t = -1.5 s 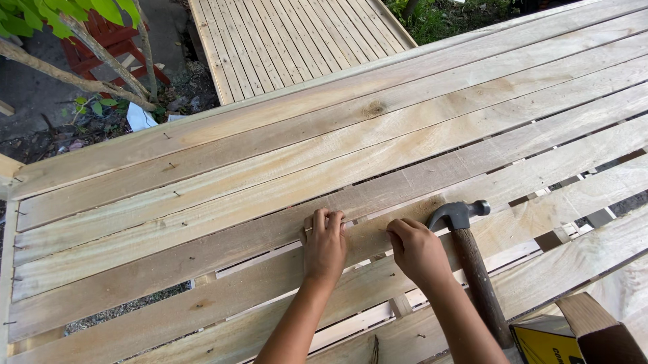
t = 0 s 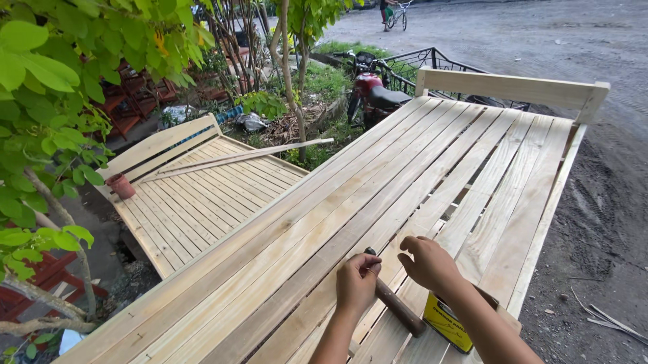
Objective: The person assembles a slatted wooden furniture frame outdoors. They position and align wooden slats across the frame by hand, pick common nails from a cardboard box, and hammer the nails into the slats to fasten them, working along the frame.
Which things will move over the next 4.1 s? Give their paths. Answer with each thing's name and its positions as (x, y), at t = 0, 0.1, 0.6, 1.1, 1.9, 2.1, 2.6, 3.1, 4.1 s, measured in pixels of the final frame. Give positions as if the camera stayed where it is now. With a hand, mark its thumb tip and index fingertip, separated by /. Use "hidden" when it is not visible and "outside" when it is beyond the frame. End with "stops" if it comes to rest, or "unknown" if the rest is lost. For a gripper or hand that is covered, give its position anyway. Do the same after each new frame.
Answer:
claw hammer with wooden handle: (387, 295) (387, 295) (387, 295) (387, 295) (387, 292) (387, 292) (387, 292) (371, 302) (356, 310)
small bunch of nails: (373, 266) (384, 266) (456, 265) (322, 295) (310, 317) (311, 317) (314, 315) (313, 319) hidden
left hand: (378, 264)/(379, 261) (392, 262)/(393, 260) (463, 261)/(462, 261) (330, 285)/(329, 287) (315, 315)/(311, 316) (315, 315)/(312, 314) (318, 313)/(315, 310) (319, 316)/(317, 315) (299, 323)/(281, 308)
right hand: (400, 255)/(403, 248) (411, 257)/(414, 252) (462, 262)/(460, 258) (380, 279)/(379, 272) (378, 302)/(396, 289) (380, 301)/(397, 288) (380, 301)/(398, 287) (361, 314)/(375, 320) (354, 327)/(363, 314)

